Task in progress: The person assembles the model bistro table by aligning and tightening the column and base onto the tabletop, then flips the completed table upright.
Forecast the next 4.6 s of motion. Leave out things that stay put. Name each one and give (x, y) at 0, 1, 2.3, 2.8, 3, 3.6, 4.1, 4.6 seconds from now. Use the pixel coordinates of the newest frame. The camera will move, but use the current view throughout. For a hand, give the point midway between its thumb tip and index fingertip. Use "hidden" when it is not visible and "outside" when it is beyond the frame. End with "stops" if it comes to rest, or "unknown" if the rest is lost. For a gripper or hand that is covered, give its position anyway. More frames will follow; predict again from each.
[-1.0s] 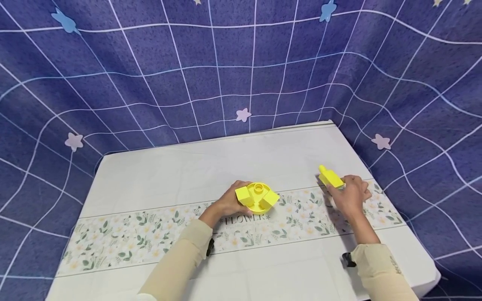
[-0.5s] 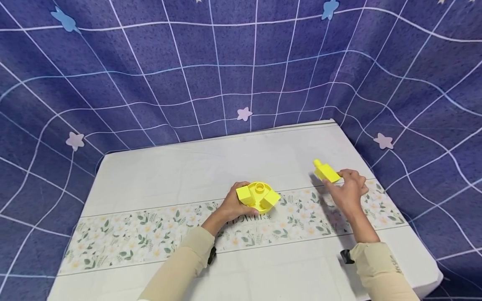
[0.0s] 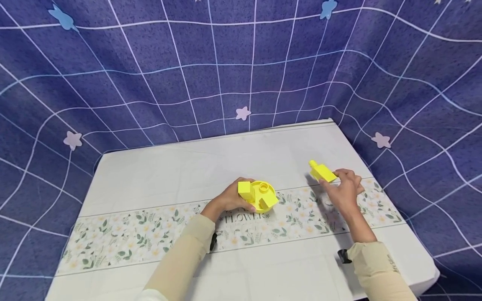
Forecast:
yellow square leg with threaded tip: (322, 171) (310, 175) (298, 176) (292, 176) (289, 178) (284, 185) (281, 187) (278, 187)
right hand: (322, 177) (310, 179) (296, 177) (291, 177) (288, 178) (282, 184) (278, 186) (271, 186)

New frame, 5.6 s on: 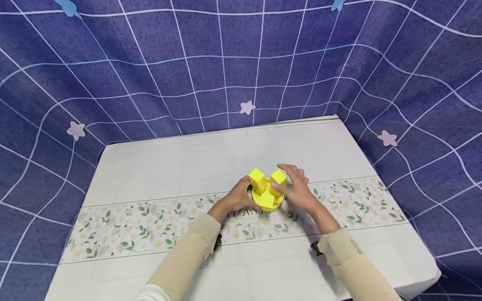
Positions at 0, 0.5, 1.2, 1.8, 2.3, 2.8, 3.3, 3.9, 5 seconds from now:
right hand: (269, 175) (271, 175) (272, 172) (272, 177) (275, 180) (270, 180) (279, 179) (272, 184) (266, 174)

